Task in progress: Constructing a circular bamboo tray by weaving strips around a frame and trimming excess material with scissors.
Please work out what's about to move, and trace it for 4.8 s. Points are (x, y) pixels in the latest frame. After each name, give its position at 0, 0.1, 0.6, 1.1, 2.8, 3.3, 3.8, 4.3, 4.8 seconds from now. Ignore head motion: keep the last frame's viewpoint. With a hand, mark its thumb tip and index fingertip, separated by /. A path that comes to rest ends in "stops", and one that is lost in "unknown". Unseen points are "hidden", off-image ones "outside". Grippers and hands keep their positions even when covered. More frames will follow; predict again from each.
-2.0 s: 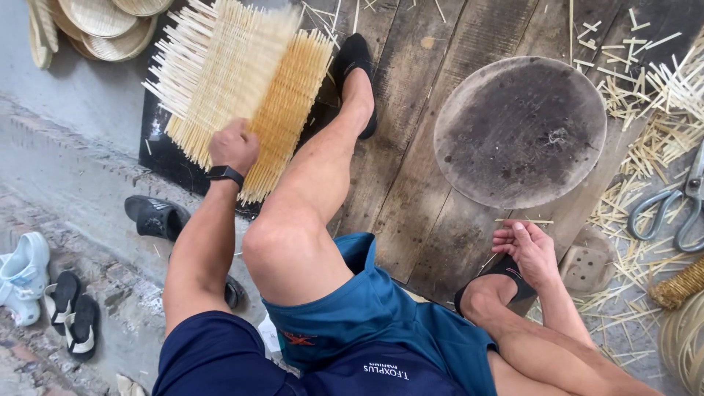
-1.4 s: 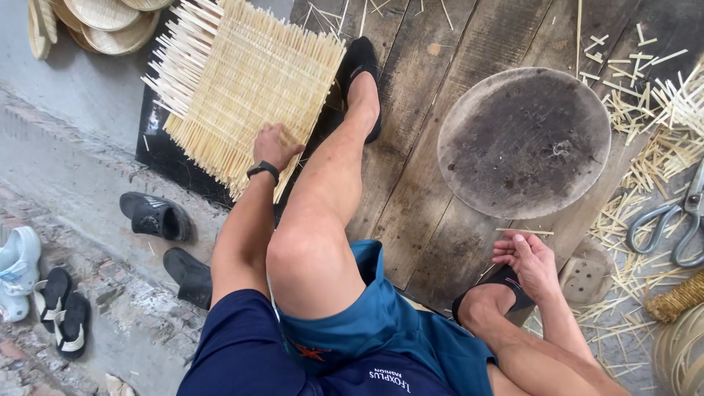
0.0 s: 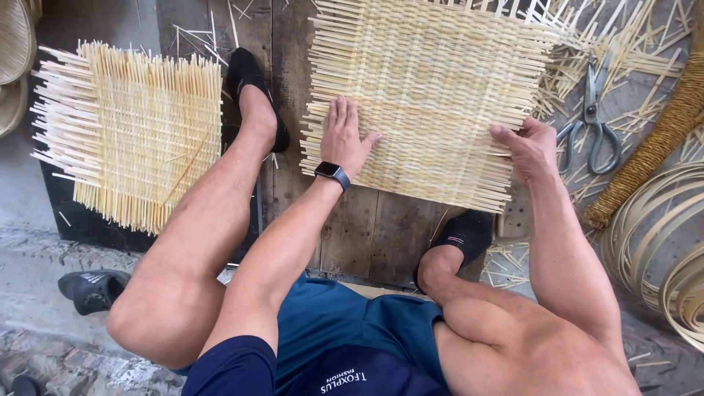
bamboo hoop: hidden hidden hidden hidden outside (503, 39) (450, 79) (430, 79) (415, 95)
left hand: (380, 132)/(347, 96) (381, 134)/(348, 99) (385, 155)/(410, 107) (394, 169)/(423, 121) (503, 188)/(529, 106) (325, 19)/(359, 29) (322, 62)/(337, 97) (310, 77)/(331, 78) (341, 98)/(338, 88)
right hand: (492, 127)/(497, 117) (493, 125)/(500, 116) (488, 125)/(497, 121) (538, 120)/(555, 115) outside unknown

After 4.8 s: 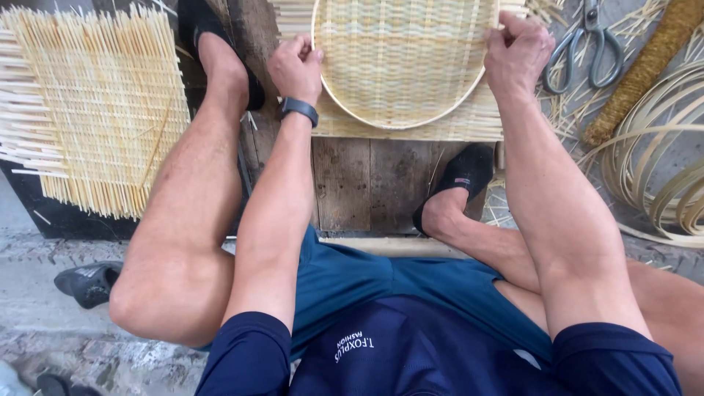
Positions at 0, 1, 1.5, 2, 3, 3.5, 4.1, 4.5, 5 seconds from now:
woven bamboo mat: (398, 49) (398, 49) (398, 49) (405, 22) (386, 63) (385, 57) (391, 73) (402, 44) (404, 38)
bamboo hoop: (401, 38) (406, 50) (399, 58) (412, 40) (388, 73) (387, 65) (395, 71) (402, 44) (404, 38)
left hand: (318, 55)/(314, 43) (326, 66)/(318, 51) (318, 68)/(310, 56) outside outside outside outside/(317, 19) (306, 34)/(301, 38) (293, 12)/(316, 12)
right hand: (492, 35)/(498, 14) (488, 36)/(493, 30) (478, 41)/(492, 27) (355, 118)/(349, 77) outside/(444, 22) outside outside (594, 42)/(599, 50) (494, 45)/(492, 51)

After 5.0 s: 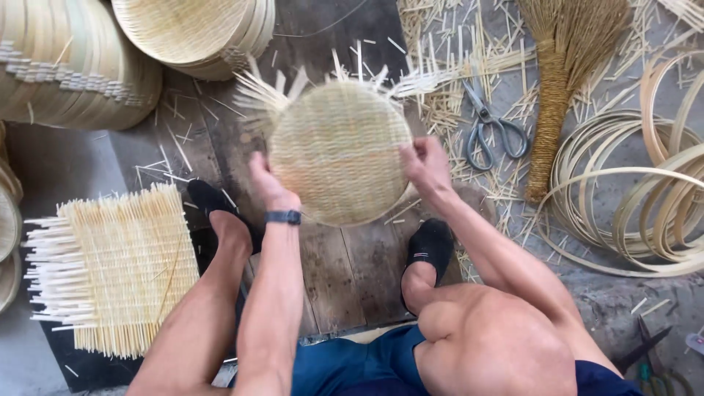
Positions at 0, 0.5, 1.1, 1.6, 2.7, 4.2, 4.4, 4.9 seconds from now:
woven bamboo mat: (339, 152) (305, 128) (295, 134) (288, 137) (287, 132) (300, 123) (314, 111) (342, 88)
bamboo hoop: (339, 152) (367, 148) (360, 150) (356, 157) (342, 154) (365, 154) stops
round wooden mold with two feet: hidden (366, 148) (360, 149) (356, 155) (344, 151) (366, 153) stops
large black scissors: (644, 350) (644, 350) (644, 350) (644, 350) (644, 350) (422, 126) (449, 139) (443, 129)
grey steel scissors: (486, 119) (486, 119) (486, 119) (475, 125) (514, 261) stops
straw broom with golden handle: (552, 93) (552, 93) (590, 103) (557, 145) stops
left hand: (252, 153)/(271, 148) (285, 145)/(286, 141) (378, 185)/(338, 126) (370, 190)/(342, 125) (369, 138)/(317, 143) (396, 171)/(353, 136) (393, 186)/(363, 138) (384, 198)/(374, 142)
right hand: (405, 145)/(410, 147) (465, 127)/(461, 116) (553, 123)/(569, 100) (473, 160)/(500, 133) (555, 353)/(576, 354) (443, 143)/(458, 135) (466, 148)/(476, 152) (456, 143)/(476, 142)

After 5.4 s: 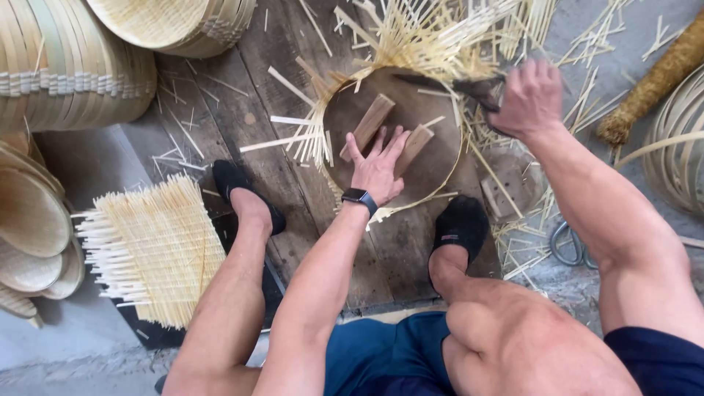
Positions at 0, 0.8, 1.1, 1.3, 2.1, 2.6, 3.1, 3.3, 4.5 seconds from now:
woven bamboo mat: (385, 57) (339, 88) (304, 157) (302, 145) (321, 97) (356, 73) (385, 71) (391, 72) hidden
bamboo hoop: (393, 137) (386, 144) (382, 148) (384, 145) (381, 148) (380, 149) (384, 145) (384, 144) (381, 150)
round wooden mold with two feet: (393, 136) (386, 144) (382, 148) (384, 143) (381, 148) (380, 149) (384, 145) (384, 144) (381, 150)
large black scissors: (473, 88) (472, 86) (462, 88) (470, 88) (464, 88) (473, 88) (468, 86) (456, 84) (470, 95)
left hand: (398, 180)/(405, 128) (374, 187)/(403, 160) (370, 185)/(398, 170) (410, 153)/(364, 130) (420, 164)/(360, 117) (412, 182)/(382, 117) (395, 183)/(400, 125) (394, 181)/(403, 130) (372, 198)/(400, 175)
right hand: (495, 92)/(519, 83) (503, 85)/(525, 87) (499, 91)/(509, 69) (504, 99)/(512, 76) (492, 99)/(508, 82) (493, 91)/(507, 84) (497, 94)/(512, 87) (480, 93)/(501, 72) (490, 91)/(505, 74)

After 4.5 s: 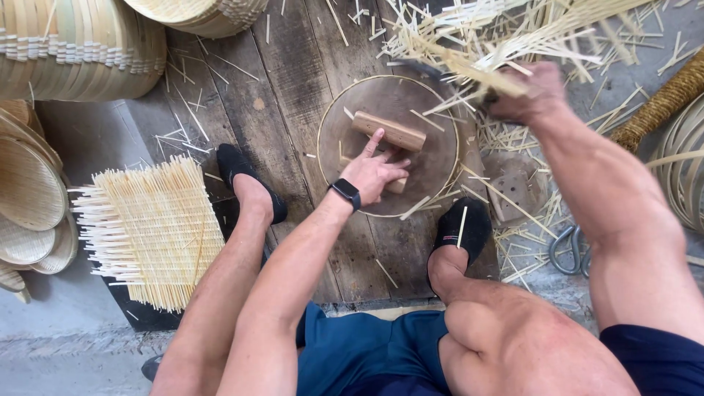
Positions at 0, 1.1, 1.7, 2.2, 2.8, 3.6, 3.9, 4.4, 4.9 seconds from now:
bamboo hoop: (388, 145) (382, 149) (383, 150) (388, 151) (392, 145) (405, 144) (400, 133) (372, 117) (393, 61)
round wooden mold with two feet: (388, 145) (382, 149) (384, 150) (388, 152) (392, 145) (403, 145) (397, 135) (368, 121) (398, 91)
large black scissors: (484, 97) (550, 84) (574, 71) (575, 78) stops
left hand: (377, 193)/(407, 172) (374, 105)/(346, 73) (399, 94)/(393, 75) (414, 89)/(405, 83) (324, 132)/(323, 132) (362, 191)/(370, 190) (379, 190)/(386, 185) (352, 178)/(351, 188) (360, 104)/(359, 65)
right hand: (502, 95)/(519, 78) (533, 106)/(540, 119) (541, 112)/(570, 110) (446, 141)/(452, 138) (450, 167)/(460, 171) (458, 168)/(457, 165) (453, 172)/(451, 157) (424, 166)/(447, 134) (377, 131)/(385, 102)

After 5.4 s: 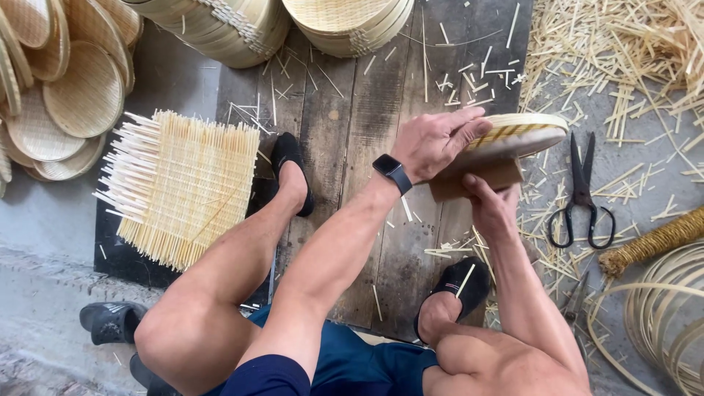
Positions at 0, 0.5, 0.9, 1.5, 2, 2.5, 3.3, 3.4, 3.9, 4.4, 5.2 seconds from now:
woven bamboo mat: (512, 125) (413, 101) (432, 153) (448, 163) (356, 5) outside (371, 23) (371, 23) hidden hidden hidden
woven bamboo mat: (185, 187) (185, 187) (185, 187) (185, 187) (185, 187) (185, 187) (205, 185) (205, 180) (404, 187) (439, 181) (445, 180)
bamboo hoop: (508, 126) (413, 101) (432, 153) (448, 163) (356, 5) outside (371, 23) (371, 23) hidden hidden hidden
round wooden mold with two feet: (500, 152) (480, 190) (452, 181) (452, 181) (452, 181) (452, 181) (452, 181) (452, 181) hidden hidden hidden
short bamboo strip: (449, 251) (449, 251) (458, 249) (454, 250) (459, 253) (459, 247) (468, 260) (453, 260) (484, 236) (519, 207) (525, 210)
left hand: (476, 129)/(482, 111) (338, 42)/(333, 77) (386, 86)/(386, 102) (427, 233)/(447, 220) (360, 35)/(379, 23) (370, 24)/(376, 10) (255, 223)/(244, 218) (232, 213)/(229, 206) (352, 256)/(373, 230) (397, 196)/(382, 174) (402, 192)/(401, 173)
right hand: (472, 182)/(482, 162) (478, 224)/(474, 214) (477, 254)/(468, 239) (469, 261)/(464, 254) (472, 266)/(467, 259) (472, 262)/(466, 254) (450, 257)/(446, 259) (455, 258)/(450, 258) (548, 224)/(510, 222) (505, 210)/(516, 200) (512, 208)/(523, 197)

